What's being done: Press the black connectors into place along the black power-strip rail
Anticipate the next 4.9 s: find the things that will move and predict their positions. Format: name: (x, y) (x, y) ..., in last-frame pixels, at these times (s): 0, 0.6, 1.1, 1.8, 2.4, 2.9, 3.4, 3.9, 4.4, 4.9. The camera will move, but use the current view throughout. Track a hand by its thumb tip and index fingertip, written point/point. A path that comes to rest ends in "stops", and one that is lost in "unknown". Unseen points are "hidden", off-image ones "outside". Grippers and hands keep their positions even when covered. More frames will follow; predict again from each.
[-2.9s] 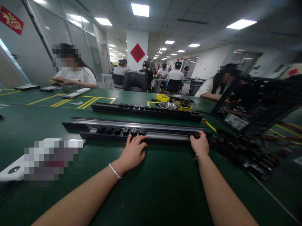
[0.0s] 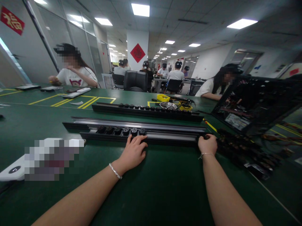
black round connector: (206, 137) (214, 139) (209, 139) (222, 140) hidden hidden hidden hidden hidden hidden
black round connector: (142, 131) (142, 131) (142, 131) (142, 131) (142, 131) (142, 131) (143, 132) (146, 132) (149, 132) (151, 132)
left hand: (144, 151)/(148, 148) (144, 151)/(148, 148) (144, 151)/(148, 148) (144, 152)/(147, 148) (142, 148)/(146, 138) (139, 144)/(139, 132) (139, 145)/(140, 133) (139, 147)/(142, 134) (141, 149)/(146, 135) (141, 149)/(145, 137)
right hand: (201, 137)/(206, 135) (208, 138)/(213, 137) (210, 144)/(209, 134) (209, 144)/(216, 139) (182, 133)/(182, 124) (155, 138)/(155, 133) (141, 132)/(146, 128) (144, 132)/(147, 127) (147, 132)/(150, 127) (151, 134)/(151, 129)

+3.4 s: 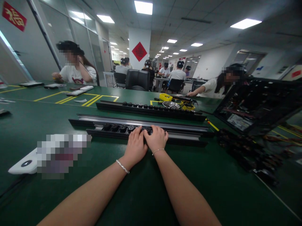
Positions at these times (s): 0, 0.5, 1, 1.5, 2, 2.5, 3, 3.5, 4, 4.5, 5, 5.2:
black round connector: (149, 131) (151, 130) (154, 130) (157, 130) (162, 130) (164, 131) (167, 131) (169, 131) (168, 132) (168, 131) (170, 132) (171, 132)
left hand: (145, 143)/(145, 131) (145, 145)/(147, 132) (146, 147)/(151, 134) (147, 146)/(150, 135) (146, 146)/(151, 135) (146, 145)/(151, 135) (146, 145)/(151, 135) (146, 145)/(151, 135) (146, 145)/(150, 135) stops
right hand: (146, 130)/(150, 127) (149, 130)/(152, 126) (152, 131)/(154, 125) (156, 132)/(156, 128) (161, 133)/(162, 126) (162, 133)/(166, 126) (165, 134)/(168, 126) (167, 134)/(170, 127) (167, 134)/(168, 127) (165, 134)/(168, 127) (169, 134)/(171, 127) (168, 134)/(172, 127)

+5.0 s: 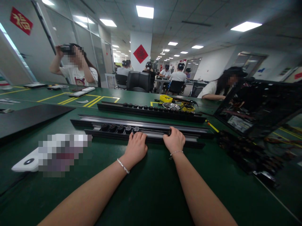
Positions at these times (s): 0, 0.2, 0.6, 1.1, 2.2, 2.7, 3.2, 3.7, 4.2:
black round connector: (169, 132) (170, 132) (172, 132) (174, 133) (179, 133) (180, 133) (183, 134) (186, 135) (189, 135)
right hand: (168, 135)/(171, 128) (168, 135)/(172, 128) (171, 136)/(172, 128) (171, 136)/(175, 127) (176, 137)/(180, 129) (179, 137)/(182, 129) (181, 137)/(185, 130) (183, 137)/(187, 131) (186, 137)/(188, 131)

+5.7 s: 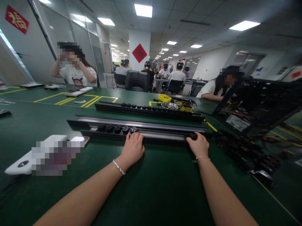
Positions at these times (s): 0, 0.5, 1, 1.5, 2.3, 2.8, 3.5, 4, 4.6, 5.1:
black round connector: (194, 136) (196, 137) (198, 137) (201, 136) (204, 138) (205, 138) (209, 140) (222, 142) (242, 145) hidden
left hand: (141, 144)/(144, 138) (142, 144)/(144, 138) (141, 144)/(144, 138) (141, 144)/(144, 137) (141, 144)/(144, 138) (142, 144)/(144, 137) (141, 144)/(144, 137) (141, 145)/(144, 137) (141, 145)/(144, 137) (134, 135)/(136, 129)
right hand: (189, 138)/(194, 132) (190, 137)/(196, 133) (193, 138)/(197, 133) (196, 138)/(200, 134) (199, 139)/(202, 135) (199, 139)/(203, 136) (201, 142)/(206, 138) unknown

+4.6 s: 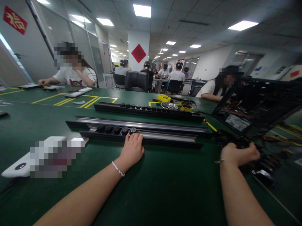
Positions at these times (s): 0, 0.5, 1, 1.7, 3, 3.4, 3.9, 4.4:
black round connector: (133, 131) (135, 132) (131, 131) (134, 131) (137, 131) (139, 130) (140, 131) (143, 130)
left hand: (141, 145)/(144, 138) (134, 135)/(136, 130) (126, 130)/(127, 126) (129, 132)/(130, 126) (132, 133)/(134, 131) (135, 134)/(137, 130) (136, 136)/(138, 130) (139, 141)/(139, 130)
right hand: (232, 146)/(249, 141) (155, 141)/(151, 132) (130, 132)/(132, 128) (133, 132)/(135, 129) (137, 132)/(139, 128) (138, 131)/(140, 129) (139, 130)/(141, 128) (140, 130)/(144, 128)

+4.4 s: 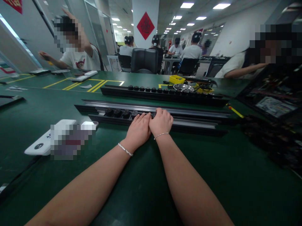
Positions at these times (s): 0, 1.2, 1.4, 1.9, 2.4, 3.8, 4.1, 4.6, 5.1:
black round connector: (154, 115) (158, 116) (159, 116) (162, 117) (162, 117) (167, 116) (168, 117) stops
right hand: (152, 114)/(156, 112) (156, 117)/(160, 114) (156, 117)/(162, 115) (160, 118)/(166, 115) (160, 118)/(166, 116) (164, 118)/(170, 111) (165, 118)/(171, 111) stops

